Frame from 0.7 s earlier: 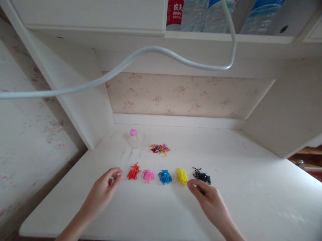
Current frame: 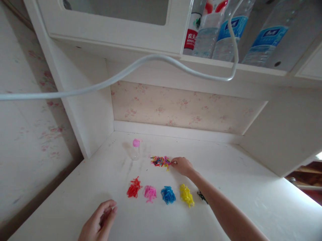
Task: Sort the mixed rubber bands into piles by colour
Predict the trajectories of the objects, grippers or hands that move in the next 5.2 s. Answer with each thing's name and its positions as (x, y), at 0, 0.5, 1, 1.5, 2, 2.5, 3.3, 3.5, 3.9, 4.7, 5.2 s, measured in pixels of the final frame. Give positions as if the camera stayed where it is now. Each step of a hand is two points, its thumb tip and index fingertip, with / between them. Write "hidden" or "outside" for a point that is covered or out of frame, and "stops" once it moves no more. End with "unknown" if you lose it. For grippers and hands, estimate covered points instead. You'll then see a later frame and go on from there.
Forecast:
red rubber band: (171, 163) (174, 166) (149, 177) (134, 170) (134, 170) (135, 169) hidden hidden hidden hidden hidden
red rubber band: hidden hidden hidden hidden hidden hidden hidden hidden (160, 162) (158, 163) (153, 163)
left hand: (117, 209)/(115, 206) (117, 210)/(116, 206) (118, 210)/(118, 207) (117, 212)/(116, 208) (122, 200)/(123, 198) (132, 171)/(135, 170) (150, 167)/(150, 170) (158, 165)/(159, 165) (160, 165)/(161, 164) (160, 166)/(158, 168) (153, 164)/(153, 165)
right hand: (173, 163)/(171, 163) (177, 164)/(177, 168) (153, 176)/(154, 179) (141, 179)/(144, 182) (164, 183)/(164, 193) (202, 219)/(196, 217) (202, 219)/(195, 220) stops

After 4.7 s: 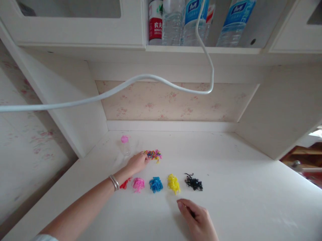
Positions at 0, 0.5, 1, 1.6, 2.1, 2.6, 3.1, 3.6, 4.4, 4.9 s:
red rubber band: (147, 157) (141, 157) (129, 172) (128, 174) hidden hidden hidden hidden hidden hidden
red rubber band: hidden (151, 162) (151, 162) (151, 162) (149, 162) (150, 164) (130, 172) hidden hidden hidden
left hand: (149, 160)/(148, 162) (140, 158)/(142, 160) (127, 171)/(127, 176) (96, 194)/(99, 192) (95, 191)/(98, 188) (96, 191)/(99, 188) (97, 191)/(100, 186) (97, 190)/(100, 188) (147, 157)/(146, 158) (143, 154)/(144, 156)
right hand: (180, 204)/(177, 207) (179, 205)/(176, 208) (177, 204)/(175, 208) (159, 171)/(159, 178) (150, 162)/(150, 163) (151, 163)/(150, 164) (134, 172)/(135, 173) (144, 171)/(146, 179) (183, 205)/(182, 209) (184, 206)/(181, 210)

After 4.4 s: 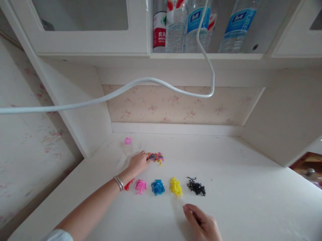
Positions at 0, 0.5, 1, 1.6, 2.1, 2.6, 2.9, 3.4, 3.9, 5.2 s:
red rubber band: hidden (145, 156) (134, 170) (132, 176) (133, 175) hidden hidden hidden hidden hidden
yellow rubber band: hidden hidden hidden hidden (160, 163) (160, 163) (160, 163) (160, 162) (167, 163) hidden
left hand: (150, 159)/(149, 160) (146, 156)/(146, 158) (131, 168)/(133, 171) (130, 176)/(128, 183) (133, 175)/(127, 183) (112, 186)/(105, 195) (108, 199)/(96, 215) (106, 200)/(94, 215) (108, 200)/(96, 215) (155, 169)/(155, 171)
right hand: (185, 208)/(183, 213) (185, 210)/(183, 214) (183, 209)/(182, 212) (182, 208)/(181, 213) (182, 208)/(181, 212) (178, 197)/(177, 199) (165, 169)/(165, 170) (161, 162)/(163, 165) (166, 162)/(168, 168) (191, 198)/(188, 198)

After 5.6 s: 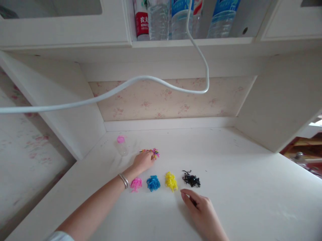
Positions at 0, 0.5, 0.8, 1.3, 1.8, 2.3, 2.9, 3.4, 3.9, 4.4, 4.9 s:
yellow rubber band: hidden hidden (150, 154) (150, 154) (150, 154) (173, 174) hidden hidden hidden hidden hidden
left hand: (155, 157)/(153, 159) (151, 157)/(152, 158) (150, 156)/(151, 158) (150, 156)/(151, 157) (152, 155)/(152, 157) (173, 173)/(174, 173) (153, 159)/(155, 161) (101, 192)/(103, 190) stops
right hand: (184, 194)/(180, 195) (184, 194)/(180, 196) (184, 194)/(180, 196) (184, 194)/(180, 196) (184, 194)/(180, 196) (184, 194)/(180, 196) (184, 194)/(180, 196) (169, 168)/(166, 169) (154, 159)/(155, 159) (156, 158)/(157, 159) (159, 152)/(159, 156)

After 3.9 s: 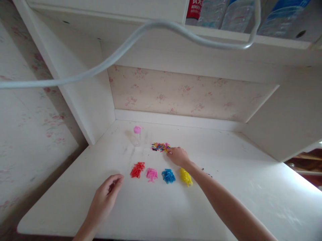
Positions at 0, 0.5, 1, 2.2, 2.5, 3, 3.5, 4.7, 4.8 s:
left hand: (122, 180)/(122, 177) (122, 181)/(123, 177) (122, 181)/(124, 177) (124, 181)/(126, 177) (137, 171)/(140, 171) (163, 152)/(162, 152) (158, 147)/(157, 147) (118, 185)/(119, 183) (116, 183)/(117, 181)
right hand: (169, 153)/(168, 153) (171, 152)/(170, 154) (174, 147)/(173, 151) (162, 156)/(160, 161) (195, 185)/(191, 183) (201, 191)/(196, 190) (202, 192)/(195, 189) (179, 153)/(176, 153) (177, 152)/(175, 149)

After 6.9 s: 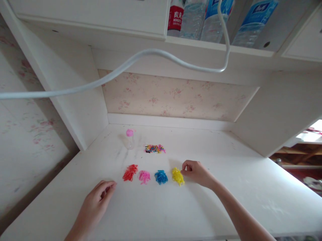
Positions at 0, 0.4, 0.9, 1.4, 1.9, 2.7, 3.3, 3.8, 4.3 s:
yellow rubber band: hidden hidden hidden (156, 148) (168, 155) hidden hidden hidden hidden
yellow rubber band: hidden hidden hidden hidden hidden hidden hidden (160, 151) (176, 162)
left hand: (115, 187)/(116, 185) (135, 174)/(136, 175) (160, 154)/(159, 155) (156, 149)/(155, 149) (167, 154)/(166, 157) (168, 156)/(169, 159) (120, 187)/(112, 200) (119, 188)/(111, 200) (122, 189)/(113, 201)
right hand: (184, 171)/(184, 172) (192, 188)/(193, 192) (195, 191)/(195, 195) (196, 191)/(196, 195) (195, 190)/(196, 195) (196, 191)/(195, 195) (171, 162)/(171, 163) (161, 152)/(162, 154) (179, 161)/(178, 165)

